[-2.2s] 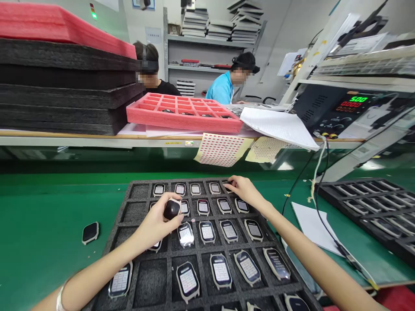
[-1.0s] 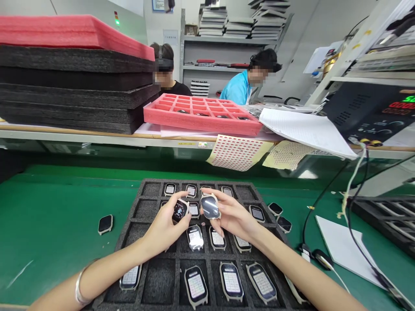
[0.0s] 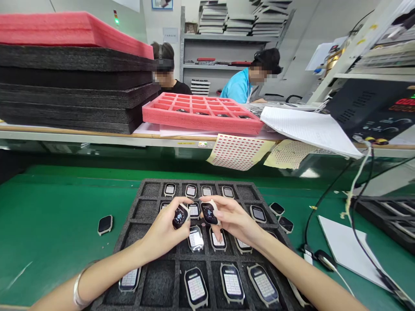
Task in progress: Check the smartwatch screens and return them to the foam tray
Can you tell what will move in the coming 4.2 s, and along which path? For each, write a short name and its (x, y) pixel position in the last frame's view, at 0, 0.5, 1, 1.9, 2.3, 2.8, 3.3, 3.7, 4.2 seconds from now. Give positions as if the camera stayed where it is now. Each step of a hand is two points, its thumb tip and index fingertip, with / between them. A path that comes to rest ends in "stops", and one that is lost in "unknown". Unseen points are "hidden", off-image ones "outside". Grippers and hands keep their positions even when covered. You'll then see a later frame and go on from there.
silver square smartwatch body: (180, 216) (179, 214) (179, 212) (186, 208) (186, 209) (188, 210) (187, 211) (183, 209) (180, 211)
left hand: (187, 219)/(193, 202) (187, 217)/(193, 199) (186, 216)/(191, 198) (185, 205)/(191, 196) (186, 207)/(193, 200) (194, 213)/(195, 200) (194, 211)/(195, 200) (194, 216)/(191, 197) (186, 217)/(190, 204)
right hand: (215, 213)/(201, 198) (215, 213)/(201, 198) (215, 214)/(201, 200) (213, 205)/(204, 195) (210, 208)/(206, 196) (217, 201)/(206, 195) (218, 200)/(207, 195) (217, 203)/(207, 195) (215, 205)/(205, 197)

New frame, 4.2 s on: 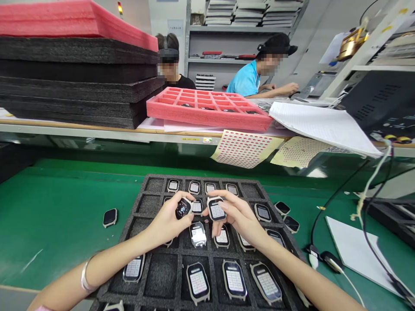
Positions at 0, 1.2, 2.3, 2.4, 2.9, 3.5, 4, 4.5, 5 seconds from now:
silver square smartwatch body: (184, 207) (181, 206) (192, 208) (192, 208) (190, 210) (200, 231) stops
silver square smartwatch body: (217, 208) (216, 209) (218, 206) (218, 206) (211, 204) (201, 206) stops
left hand: (189, 213)/(194, 200) (187, 210)/(192, 196) (192, 211)/(199, 192) (194, 211)/(199, 193) (199, 223)/(198, 194) (210, 258)/(213, 218) (210, 263)/(212, 215) (209, 264)/(211, 216) unknown
right hand: (219, 202)/(209, 194) (218, 202)/(208, 195) (220, 198)/(210, 189) (221, 198)/(210, 189) (208, 213)/(203, 206) (208, 238)/(196, 232) (207, 236)/(201, 238) stops

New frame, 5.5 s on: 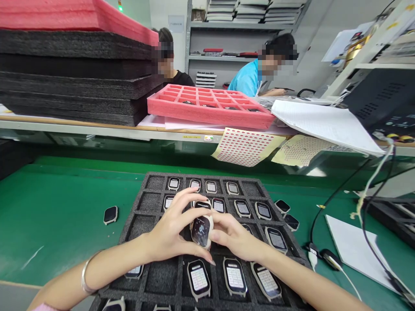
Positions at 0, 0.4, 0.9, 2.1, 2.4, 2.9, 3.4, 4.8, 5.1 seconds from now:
silver square smartwatch body: (202, 230) (203, 230) (199, 226) (188, 205) (188, 208) (188, 211) (188, 209) stops
silver square smartwatch body: (202, 205) (202, 205) (202, 205) (217, 197) (214, 201) (213, 203) stops
left hand: (212, 264)/(213, 214) (212, 259)/(214, 211) (209, 247)/(209, 208) (194, 219)/(197, 192) (198, 214)/(200, 198) (196, 217)/(200, 197) (196, 215)/(200, 196) (193, 214)/(198, 196) (193, 213)/(198, 195)
right hand: (209, 233)/(201, 234) (212, 232)/(203, 235) (219, 219)/(201, 232) (220, 196)/(210, 181) (213, 206)/(213, 179) (210, 211)/(207, 185) (211, 212)/(206, 188) (218, 200)/(208, 185) (218, 201)/(208, 185)

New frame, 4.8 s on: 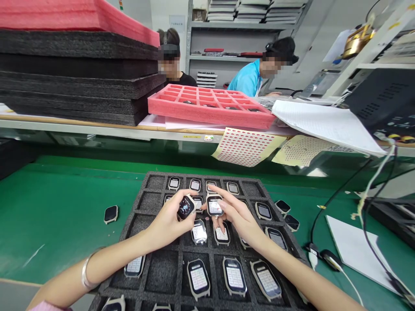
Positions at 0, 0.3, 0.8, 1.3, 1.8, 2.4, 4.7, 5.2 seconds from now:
silver square smartwatch body: (186, 206) (186, 206) (186, 206) (193, 206) (194, 208) (193, 209) hidden hidden
right hand: (218, 200)/(208, 185) (218, 200)/(208, 185) (218, 201)/(208, 185) (222, 196)/(212, 182) stops

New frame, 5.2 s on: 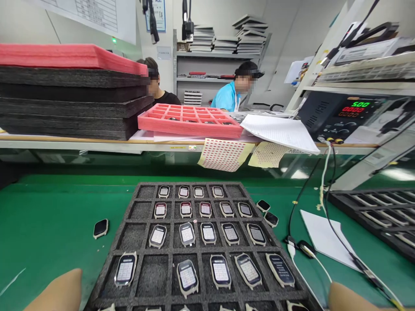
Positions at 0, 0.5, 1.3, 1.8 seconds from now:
silver square smartwatch body: hidden (207, 207) (206, 211) (204, 215)

